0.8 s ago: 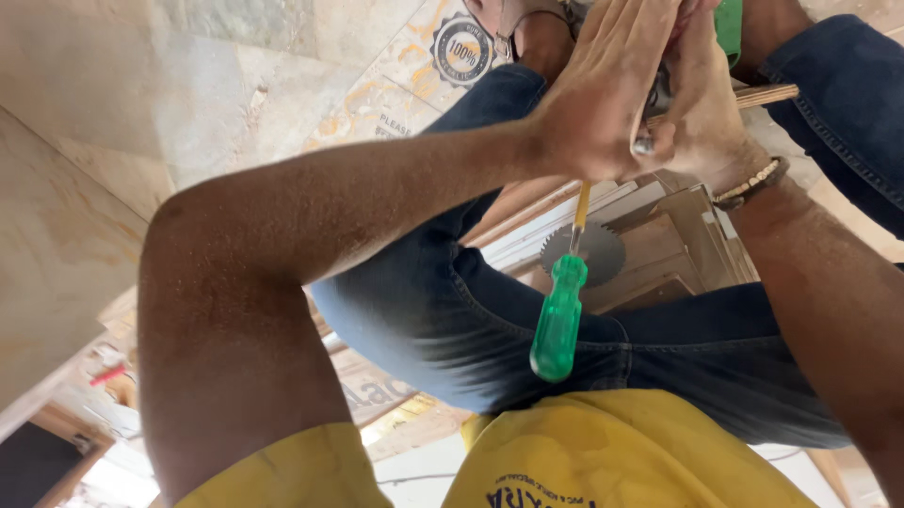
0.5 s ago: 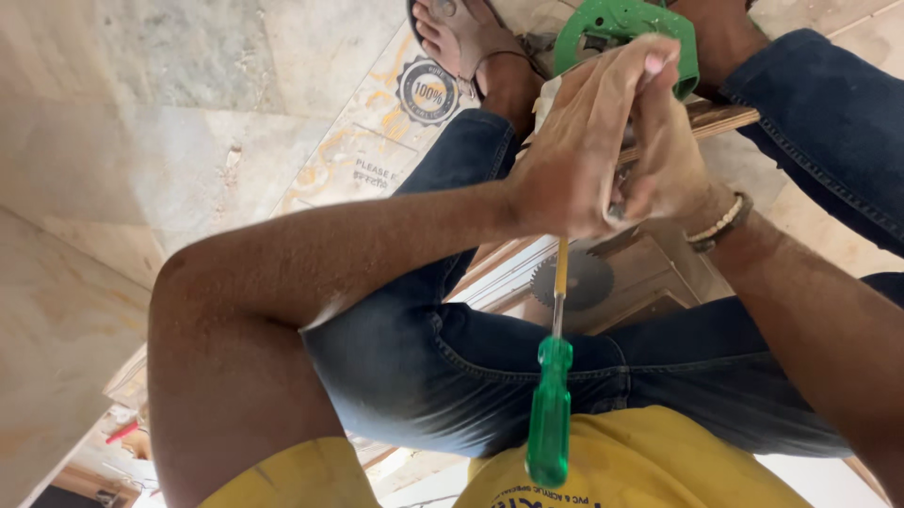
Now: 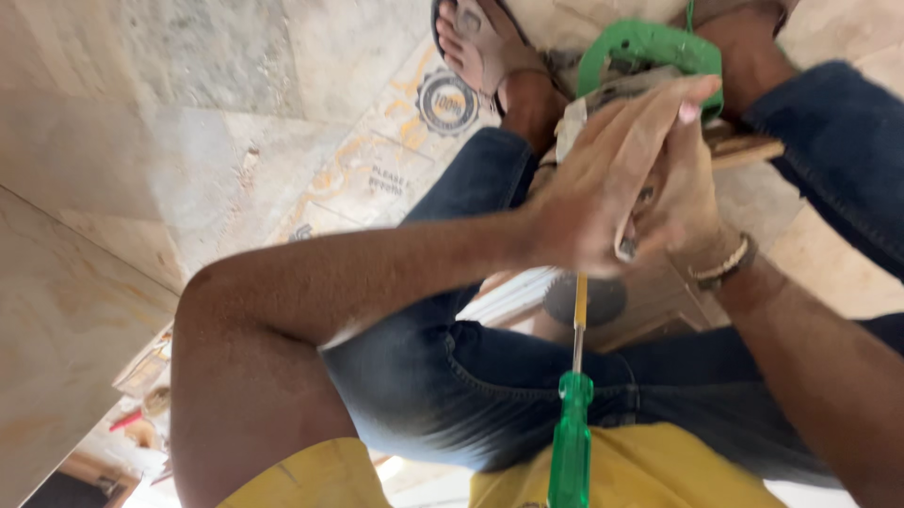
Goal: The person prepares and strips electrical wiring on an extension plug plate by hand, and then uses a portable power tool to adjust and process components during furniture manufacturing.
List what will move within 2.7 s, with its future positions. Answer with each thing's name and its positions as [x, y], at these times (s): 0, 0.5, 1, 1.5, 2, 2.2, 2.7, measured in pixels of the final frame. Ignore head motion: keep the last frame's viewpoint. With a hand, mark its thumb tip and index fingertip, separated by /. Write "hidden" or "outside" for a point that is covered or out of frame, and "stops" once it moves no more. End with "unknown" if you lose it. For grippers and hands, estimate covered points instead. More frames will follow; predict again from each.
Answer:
green-handled screwdriver: [576, 370] [575, 364] [571, 365] [579, 387] [578, 405] [579, 434] [576, 424]
metal socket wrench: [627, 244] [630, 254] [633, 264] hidden hidden hidden hidden
left hand: [696, 246]/[689, 88] [731, 253]/[751, 106] [659, 234]/[732, 174] [689, 328]/[701, 103] [701, 231]/[750, 125] [697, 237]/[763, 153] [682, 266]/[777, 209]
right hand: [601, 235]/[651, 72] [707, 265]/[736, 143] [679, 211]/[697, 200] [659, 193]/[651, 162] [629, 234]/[620, 195] [695, 285]/[715, 249] [688, 291]/[713, 251]

